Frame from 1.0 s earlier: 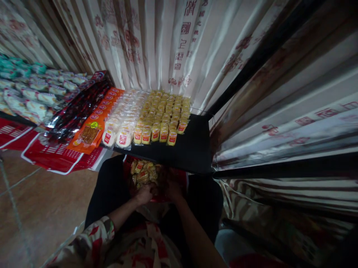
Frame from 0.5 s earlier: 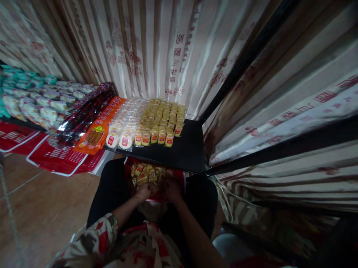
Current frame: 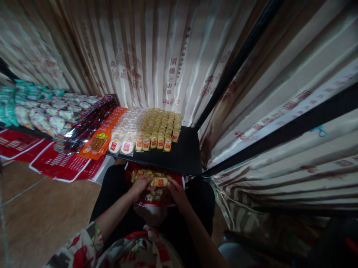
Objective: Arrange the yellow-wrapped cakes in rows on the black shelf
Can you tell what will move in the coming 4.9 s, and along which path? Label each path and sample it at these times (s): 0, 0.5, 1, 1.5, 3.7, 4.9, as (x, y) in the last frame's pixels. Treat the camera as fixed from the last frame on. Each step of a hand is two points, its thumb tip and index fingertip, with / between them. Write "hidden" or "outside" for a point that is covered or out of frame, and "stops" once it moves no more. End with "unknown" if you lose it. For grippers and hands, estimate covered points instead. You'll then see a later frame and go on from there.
yellow-wrapped cake with red label: (159, 182) (167, 174) (180, 145) (175, 140) stops
left hand: (155, 177)/(154, 181) (170, 164)/(167, 170) (176, 156)/(180, 152) (180, 151)/(177, 144) (181, 152)/(181, 147) (152, 178)/(154, 175)
right hand: (167, 182)/(164, 179) (170, 178)/(168, 171) (181, 148)/(182, 146) (177, 144)/(178, 140) (180, 148)/(180, 140) unknown

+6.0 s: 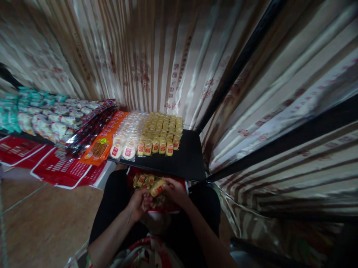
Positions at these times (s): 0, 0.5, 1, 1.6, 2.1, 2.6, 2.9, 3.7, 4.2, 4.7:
yellow-wrapped cake with red label: (158, 188) (164, 181) (172, 177) (183, 151) (178, 149) stops
left hand: (149, 193)/(147, 196) (156, 177)/(154, 182) (172, 171)/(174, 170) (172, 162)/(176, 156) (166, 163)/(172, 154) (166, 163)/(171, 158) (165, 163)/(171, 158) (163, 161)/(169, 150) (164, 161)/(167, 150) (165, 161)/(169, 152)
right hand: (164, 185)/(161, 181) (172, 182)/(168, 176) (176, 182)/(177, 173) (183, 153)/(185, 150) (178, 149)/(179, 146) (177, 148)/(179, 144) stops

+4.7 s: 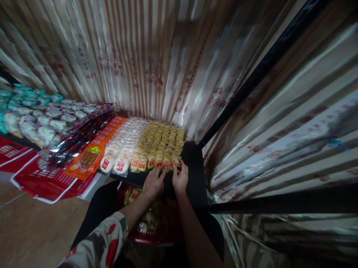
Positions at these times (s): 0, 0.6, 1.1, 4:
left hand: (160, 179)/(167, 168) (138, 214)/(142, 208) (132, 214)/(135, 208) (201, 152)/(196, 139)
right hand: (176, 166)/(179, 159) (160, 206)/(157, 200) (143, 206)/(142, 201) unknown

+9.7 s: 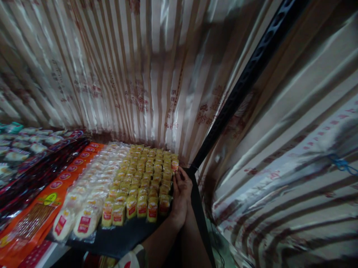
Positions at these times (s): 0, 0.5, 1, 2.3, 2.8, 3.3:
yellow-wrapped cake with red label: hidden hidden hidden hidden (115, 261) outside

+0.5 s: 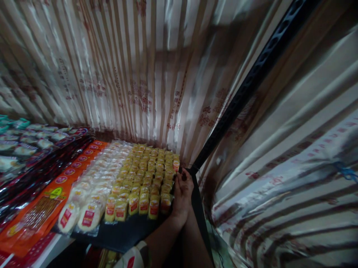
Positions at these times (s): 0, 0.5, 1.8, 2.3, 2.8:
yellow-wrapped cake with red label: hidden hidden hidden (116, 256) outside

